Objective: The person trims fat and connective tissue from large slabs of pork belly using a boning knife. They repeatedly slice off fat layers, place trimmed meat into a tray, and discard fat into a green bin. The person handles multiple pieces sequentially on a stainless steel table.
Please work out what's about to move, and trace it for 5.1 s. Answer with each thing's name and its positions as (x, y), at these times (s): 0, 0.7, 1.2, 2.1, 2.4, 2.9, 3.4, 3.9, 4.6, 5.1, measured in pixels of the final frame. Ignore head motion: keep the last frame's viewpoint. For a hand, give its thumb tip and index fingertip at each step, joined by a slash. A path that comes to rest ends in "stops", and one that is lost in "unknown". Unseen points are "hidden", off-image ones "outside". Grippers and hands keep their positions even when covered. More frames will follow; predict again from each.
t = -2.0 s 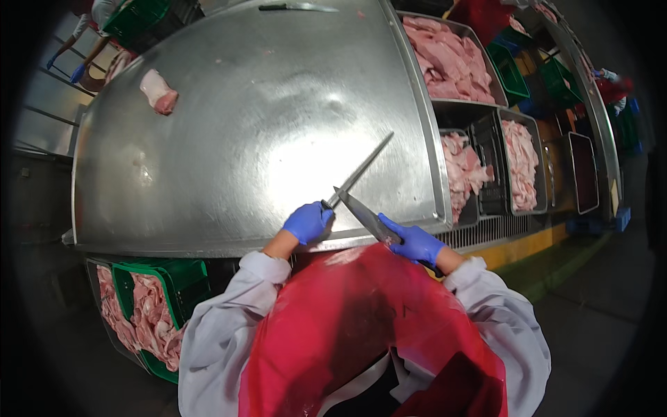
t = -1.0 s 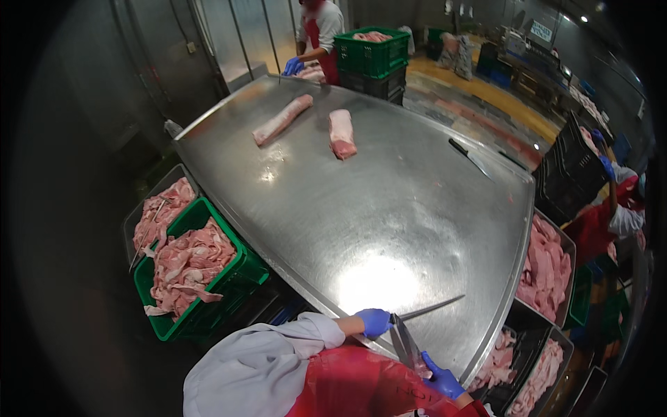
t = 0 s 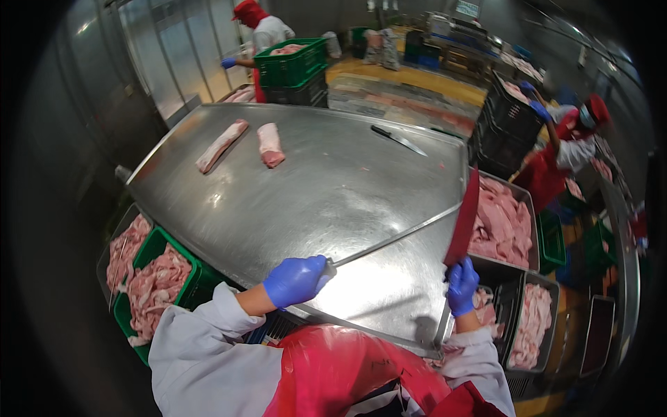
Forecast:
large black-handled knife: (460, 236) (435, 311) (462, 319) (422, 313) (417, 292) (410, 305) (408, 295) (395, 272) (371, 232) (363, 248)
black-handled honing steel: (380, 245) (429, 272) (438, 238) (455, 231) stops
thick pork slab with fat layer: (270, 145) (270, 145) (270, 145) (271, 142) (269, 149) (305, 206) (337, 257) (345, 241) (347, 243) (347, 235)
left hand: (328, 280)/(323, 272) (388, 286)/(385, 285) (438, 264)/(443, 254) (285, 151)/(267, 149) (274, 159)/(261, 152) (304, 221)/(306, 198) (356, 235)/(345, 213) (363, 208)/(354, 191) (365, 210)/(354, 190) (344, 250)/(348, 227)
right hand: (454, 265)/(451, 266) (437, 325)/(432, 332) (451, 337)/(448, 339) (419, 317)/(415, 321) (406, 306)/(403, 308) (397, 319)/(393, 321) (402, 305)/(399, 308) (388, 280)/(393, 276) (369, 236)/(377, 221) (362, 250)/(373, 233)

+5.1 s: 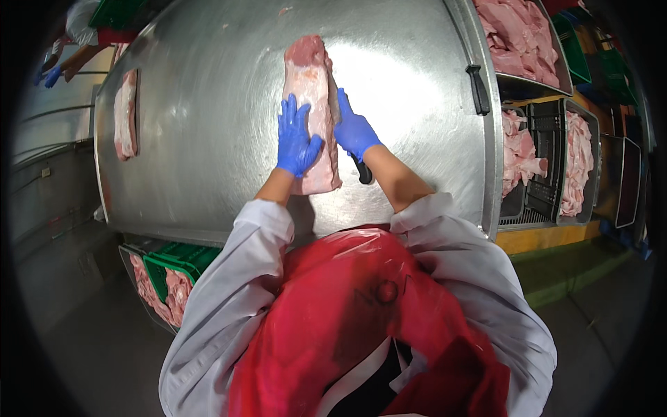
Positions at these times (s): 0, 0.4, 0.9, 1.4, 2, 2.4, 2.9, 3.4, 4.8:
large black-handled knife: (342, 120) (341, 159) (321, 242) (468, 256) (453, 161) (317, 152) (338, 221) (332, 246) (436, 176)
thick pork slab with fat layer: (312, 115) (310, 118) (307, 109) (316, 110) (332, 135) (323, 139) (323, 139) (323, 139) (377, 142)
long meaty pork strip: hidden hidden hidden hidden hidden (276, 128) (239, 188) (146, 270) hidden
left hand: (318, 136)/(306, 104) (316, 125)/(305, 95) (309, 105)/(297, 77) (300, 108)/(313, 88) (320, 91)/(319, 91) (276, 108)/(281, 105) (219, 130)/(227, 119) (37, 270)/(29, 251) (334, 91)/(328, 86)
right hand: (343, 125)/(346, 91) (341, 164)/(347, 127) (334, 266)/(334, 231) (458, 276)/(485, 245) (452, 185)/(467, 145) (308, 154)/(300, 119) (339, 224)/(322, 191) (355, 246)/(318, 224) (432, 204)/(451, 161)

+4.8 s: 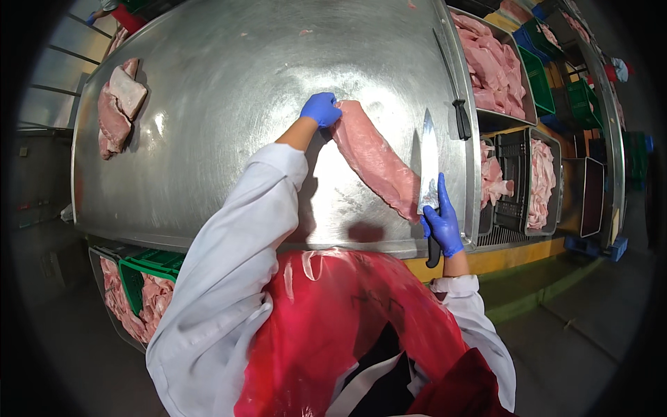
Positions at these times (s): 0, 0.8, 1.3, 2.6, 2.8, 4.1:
large black-handled knife: (429, 188) (338, 137) (331, 163) (415, 179) (454, 214) (423, 175)
thick pork slab with fat layer: (375, 160) (376, 157) (376, 157) (330, 175) (342, 177) (343, 140)
small pork scrap: hidden (324, 129) (308, 125) hidden hidden hidden
left hand: (339, 112)/(332, 107) (320, 125)/(320, 123) (309, 118)/(308, 122) (296, 122)/(286, 123) (327, 123)/(325, 128) (373, 129)/(363, 129)
right hand: (426, 211)/(442, 176) (353, 154)/(345, 127) (337, 166)/(335, 135) (410, 203)/(430, 171) (443, 230)/(467, 208) (415, 193)/(426, 174)

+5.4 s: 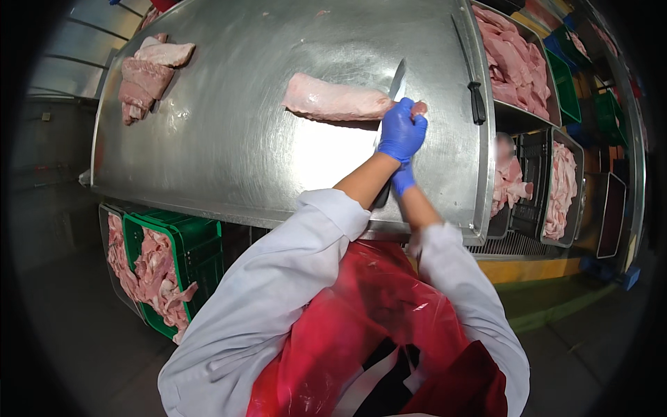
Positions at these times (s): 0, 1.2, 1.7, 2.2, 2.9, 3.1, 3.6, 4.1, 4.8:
large black-handled knife: (386, 130) (336, 153) (327, 113) (287, 160) (319, 207) (311, 189) (395, 197) (395, 199) (401, 188)
wide strip of pork fat: (401, 106) (403, 103) (392, 104) (381, 106) (400, 38) outside (380, 146) (386, 151) (409, 151)
left hand: (415, 111)/(409, 112) (435, 107)/(432, 106) (444, 111)/(440, 105) (453, 102)/(452, 93) unknown
right hand: (377, 157)/(378, 147) (334, 162)/(352, 128) (313, 130)/(333, 108) (286, 138)/(271, 114) (298, 197)/(285, 154) (334, 210)/(310, 176) (412, 217)/(405, 185) (407, 211)/(394, 184) (414, 206)/(411, 174)

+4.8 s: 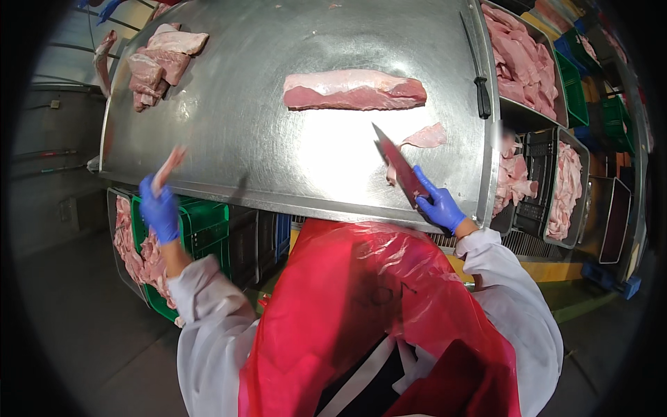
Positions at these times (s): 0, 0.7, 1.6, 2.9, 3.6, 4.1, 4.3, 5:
large black-handled knife: (406, 177) (499, 125) (424, 96) (362, 124) (343, 125) (336, 81) (326, 128) (299, 131)
wide strip of pork fat: (415, 141) (472, 131) hidden hidden hidden hidden hidden hidden
thin strip of pork fat: hidden hidden hidden (390, 61) (372, 56) (391, 62) (373, 73) (382, 65)
left hand: (164, 187)/(157, 176) (214, 169)/(201, 150) (401, 81)/(394, 80) (413, 52)/(406, 55) (407, 28)/(402, 38) (410, 38)/(406, 48) (416, 44)/(409, 51) (413, 21)/(405, 26)
right hand: (418, 195)/(416, 163) (494, 123)/(513, 115) (419, 104)/(440, 85) (364, 126)/(381, 98) (343, 121)/(358, 91) (327, 118)/(331, 95) (321, 138)/(330, 112) (296, 142)/(310, 114)

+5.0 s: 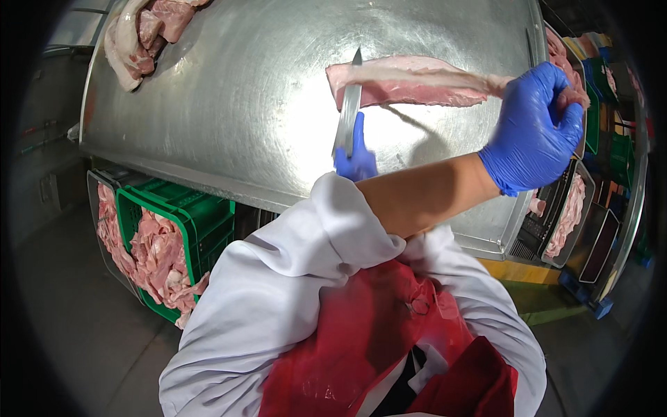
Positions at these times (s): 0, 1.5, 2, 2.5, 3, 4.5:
large black-handled knife: (346, 127) (438, 197) (450, 199) (495, 118) (577, 189) (451, 146)
thick pork slab with fat layer: (406, 83) (406, 83) (406, 83) (406, 83) (393, 73) (374, 78)
thin strip of pork fat: (469, 80) (472, 163) (485, 168) (481, 131) (565, 168) hidden
small pink pork trimming: hidden hidden (297, 118) (145, 253) hidden hidden
left hand: (578, 106)/(568, 103) (403, 180)/(402, 174) (290, 135)/(288, 124) (151, 251)/(134, 252) (464, 74)/(459, 60) (371, 58)/(361, 60)
right hand: (340, 139)/(363, 108) (446, 210)/(445, 183) (459, 215)/(461, 186) (496, 109)/(511, 105) (569, 191)/(589, 190) (449, 146)/(459, 117)

